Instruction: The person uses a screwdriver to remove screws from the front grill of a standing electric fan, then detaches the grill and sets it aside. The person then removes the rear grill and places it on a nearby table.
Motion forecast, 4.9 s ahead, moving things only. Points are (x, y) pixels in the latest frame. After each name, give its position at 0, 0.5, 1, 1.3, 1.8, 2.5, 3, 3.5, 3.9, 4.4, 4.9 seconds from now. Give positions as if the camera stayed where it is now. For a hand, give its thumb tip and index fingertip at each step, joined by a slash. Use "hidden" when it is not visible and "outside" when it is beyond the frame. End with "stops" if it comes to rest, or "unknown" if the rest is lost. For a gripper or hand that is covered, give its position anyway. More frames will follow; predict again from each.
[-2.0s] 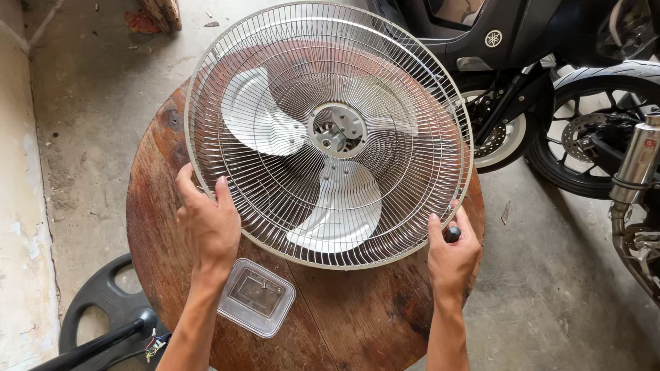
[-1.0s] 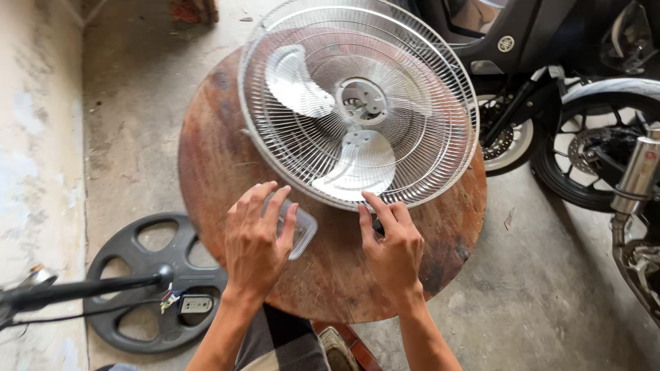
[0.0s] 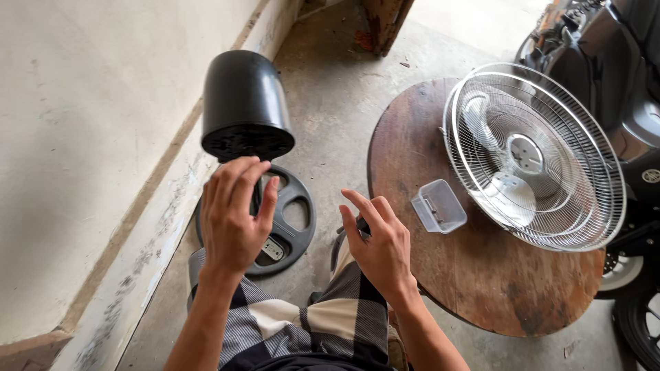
black-handled screwdriver: (362, 223) (320, 212) (312, 164) (315, 152) (318, 148) (321, 148) (318, 158) (343, 181) (324, 206) (312, 212) (291, 222)
left hand: (278, 180)/(266, 164) (229, 146)/(217, 119) (255, 145)/(248, 120) (257, 149)/(255, 129) (260, 143)/(254, 124) (272, 138)/(268, 110) (270, 143)/(256, 110) (243, 182)/(219, 153) (254, 203)/(233, 180) (283, 226)/(289, 223) (258, 210)/(256, 200)
right hand: (342, 210)/(346, 189) (296, 195)/(298, 178) (282, 147)/(291, 120) (284, 138)/(293, 118) (288, 135)/(294, 116) (293, 137)/(295, 114) (290, 152)/(299, 118) (325, 163)/(321, 151) (348, 179)/(327, 181) (340, 186)/(320, 190) (301, 223)/(302, 222)

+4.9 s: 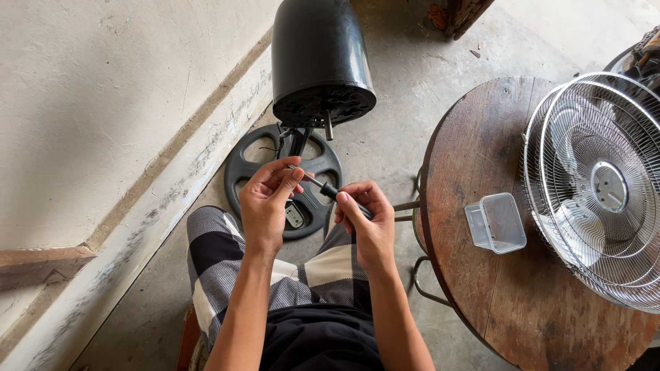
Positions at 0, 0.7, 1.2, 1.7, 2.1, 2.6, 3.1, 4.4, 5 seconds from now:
black-handled screwdriver: (332, 193) (352, 191) (364, 170) (363, 165) stops
black fan motor head on stand: (321, 60) (321, 60) (324, 59) (326, 45) (326, 49) (328, 49) (325, 51) stops
left hand: (300, 171)/(299, 160) (326, 158)/(335, 158) (336, 149)/(332, 155) (350, 134)/(352, 95) (351, 161)/(370, 99) (346, 162)/(346, 85) (353, 159)/(345, 87) (364, 164)/(355, 167) (367, 157)/(364, 162)
right hand: (343, 195)/(343, 194) (361, 193)/(347, 189) (370, 171)/(357, 167) (370, 166)/(356, 163) (371, 167)/(356, 164) (377, 172)/(363, 163) (372, 171)/(367, 161) (366, 176)/(370, 161) (372, 185)/(368, 168)

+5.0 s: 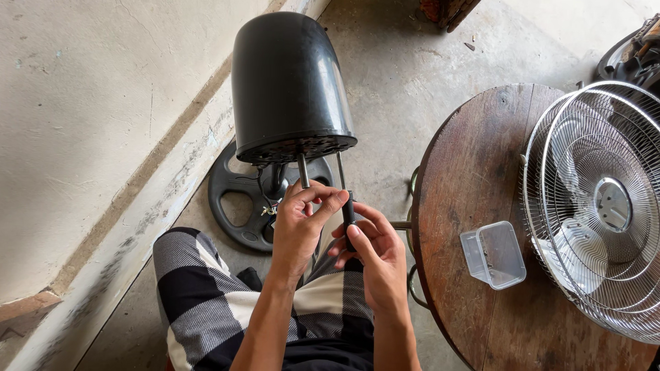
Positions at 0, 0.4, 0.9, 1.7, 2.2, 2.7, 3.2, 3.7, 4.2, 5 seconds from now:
right hand: (352, 227)/(348, 204) (354, 240)/(350, 217) (350, 243)/(352, 218) (364, 239)/(349, 224) (354, 245)/(349, 224) (354, 241)/(348, 222) (361, 240)/(343, 235) (359, 242)/(351, 234) (360, 239)/(341, 233) (362, 238)/(350, 231)

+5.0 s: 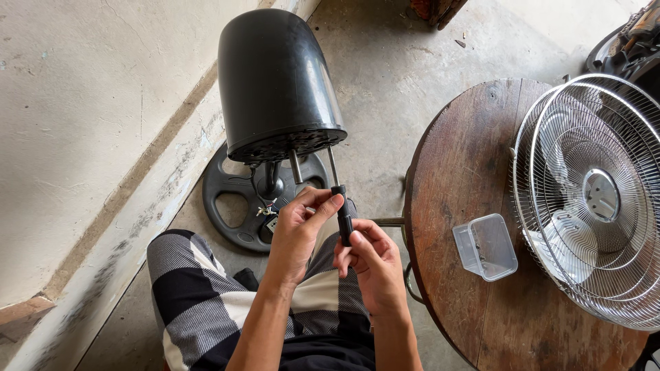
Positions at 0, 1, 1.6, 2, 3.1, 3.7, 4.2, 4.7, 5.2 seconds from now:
right hand: (356, 233)/(344, 227) (357, 234)/(348, 225) (351, 236)/(351, 222) (353, 234)/(341, 225) (349, 235)/(336, 225) (340, 239)/(341, 223) (348, 235)/(341, 221) (343, 237)/(343, 220) (347, 233)/(335, 223)

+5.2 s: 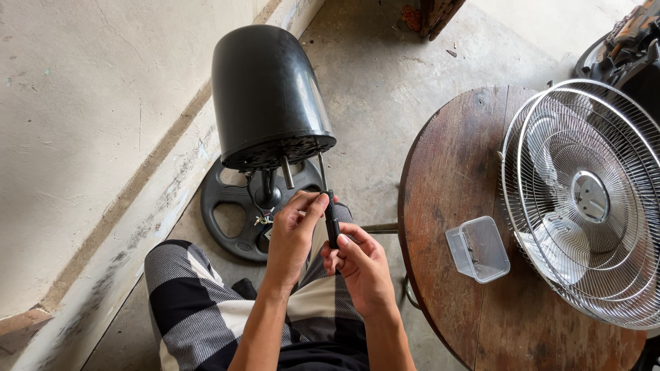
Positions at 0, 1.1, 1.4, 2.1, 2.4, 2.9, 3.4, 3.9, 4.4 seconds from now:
right hand: (343, 237)/(331, 228) (341, 239)/(332, 234) (340, 239)/(338, 229) (343, 237)/(332, 225) (338, 241)/(335, 225) (342, 240)/(336, 225) (342, 241)/(338, 225) (333, 246)/(340, 225) (331, 246)/(340, 225)

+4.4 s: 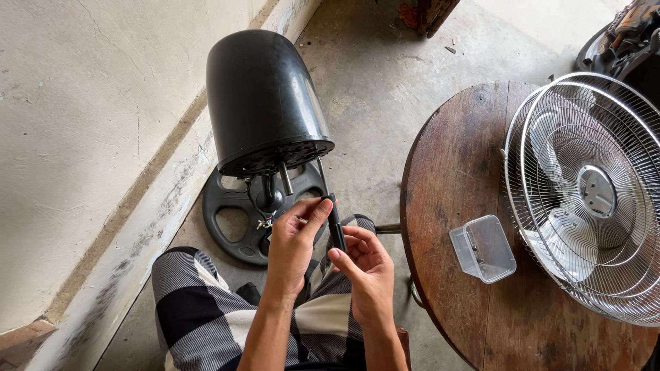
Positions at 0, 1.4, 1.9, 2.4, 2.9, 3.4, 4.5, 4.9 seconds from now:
right hand: (332, 252)/(341, 230) (345, 244)/(331, 232) (339, 246)/(338, 230) (333, 252)/(340, 231) (345, 242)/(330, 229) (341, 246)/(338, 229) (334, 250)/(343, 229) (341, 243)/(336, 227)

